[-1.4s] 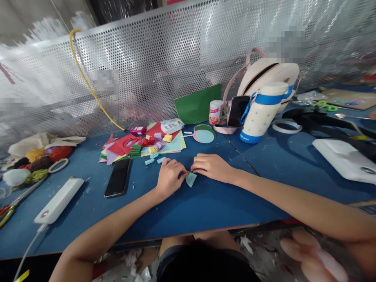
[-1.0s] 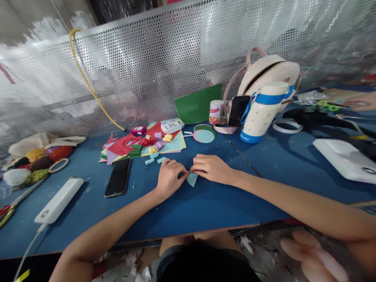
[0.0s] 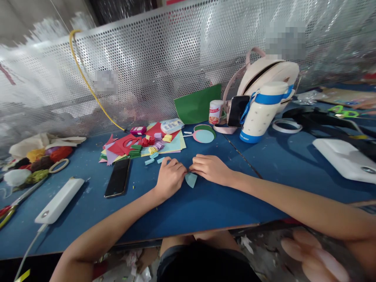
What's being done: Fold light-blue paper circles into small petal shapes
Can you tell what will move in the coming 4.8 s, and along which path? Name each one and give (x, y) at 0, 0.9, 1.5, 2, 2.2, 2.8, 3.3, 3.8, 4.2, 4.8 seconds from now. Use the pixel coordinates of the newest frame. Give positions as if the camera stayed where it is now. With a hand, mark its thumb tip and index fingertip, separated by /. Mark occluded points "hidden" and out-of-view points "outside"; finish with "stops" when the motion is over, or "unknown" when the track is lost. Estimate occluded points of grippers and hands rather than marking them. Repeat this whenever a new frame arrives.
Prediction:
right hand: (189, 169)/(190, 171) (190, 169)/(191, 172) (190, 170)/(191, 174) (192, 172)/(193, 176) stops

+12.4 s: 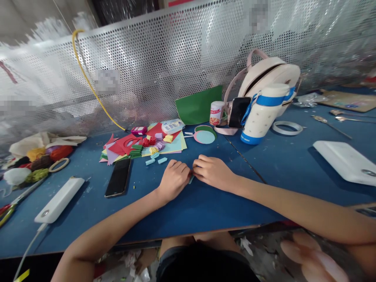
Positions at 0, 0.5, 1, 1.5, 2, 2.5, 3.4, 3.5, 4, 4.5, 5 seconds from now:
light-blue folded paper circle: (191, 179) (190, 180) (190, 179) (191, 181) (192, 179) (186, 168) (182, 174) (181, 174) (185, 171) (187, 176) (189, 177)
left hand: (188, 172)/(187, 176) (187, 173)/(186, 177) (187, 174)/(187, 178) (187, 175)/(188, 177) (187, 177)/(188, 177) (181, 170)/(178, 169) (188, 180)/(187, 169) (188, 179)/(187, 170) (187, 170)/(187, 163) (188, 170)/(188, 166) (188, 166)/(188, 169)
right hand: (192, 171)/(196, 174) (195, 170)/(197, 176) (192, 171)/(195, 175) (193, 173)/(196, 177) (201, 164)/(201, 169) (200, 153)/(199, 155) (197, 159)/(197, 162) (197, 159)/(197, 162) (196, 162)/(195, 165) (195, 164)/(195, 167) (194, 165)/(193, 168)

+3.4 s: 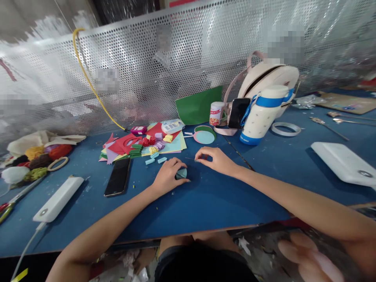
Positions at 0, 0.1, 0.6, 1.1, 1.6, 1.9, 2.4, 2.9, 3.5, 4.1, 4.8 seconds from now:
light-blue folded paper circle: (182, 173) (181, 173) (184, 170) (186, 175) (188, 177) stops
left hand: (187, 179)/(187, 168) (187, 179)/(187, 169) (186, 170)/(187, 162) (187, 170)/(188, 166) (187, 166)/(187, 169) (189, 168)/(188, 169) (191, 173)/(186, 166) (190, 172)/(190, 169) (192, 171)/(186, 170) (189, 173)/(190, 170) (187, 173)/(188, 171)
right hand: (197, 159)/(196, 161) (197, 159)/(196, 162) (196, 161)/(194, 164) (195, 163)/(194, 167) (194, 165)/(192, 168) (194, 164)/(192, 168) (193, 167)/(195, 171) (194, 165)/(198, 170) (194, 167)/(196, 172) stops

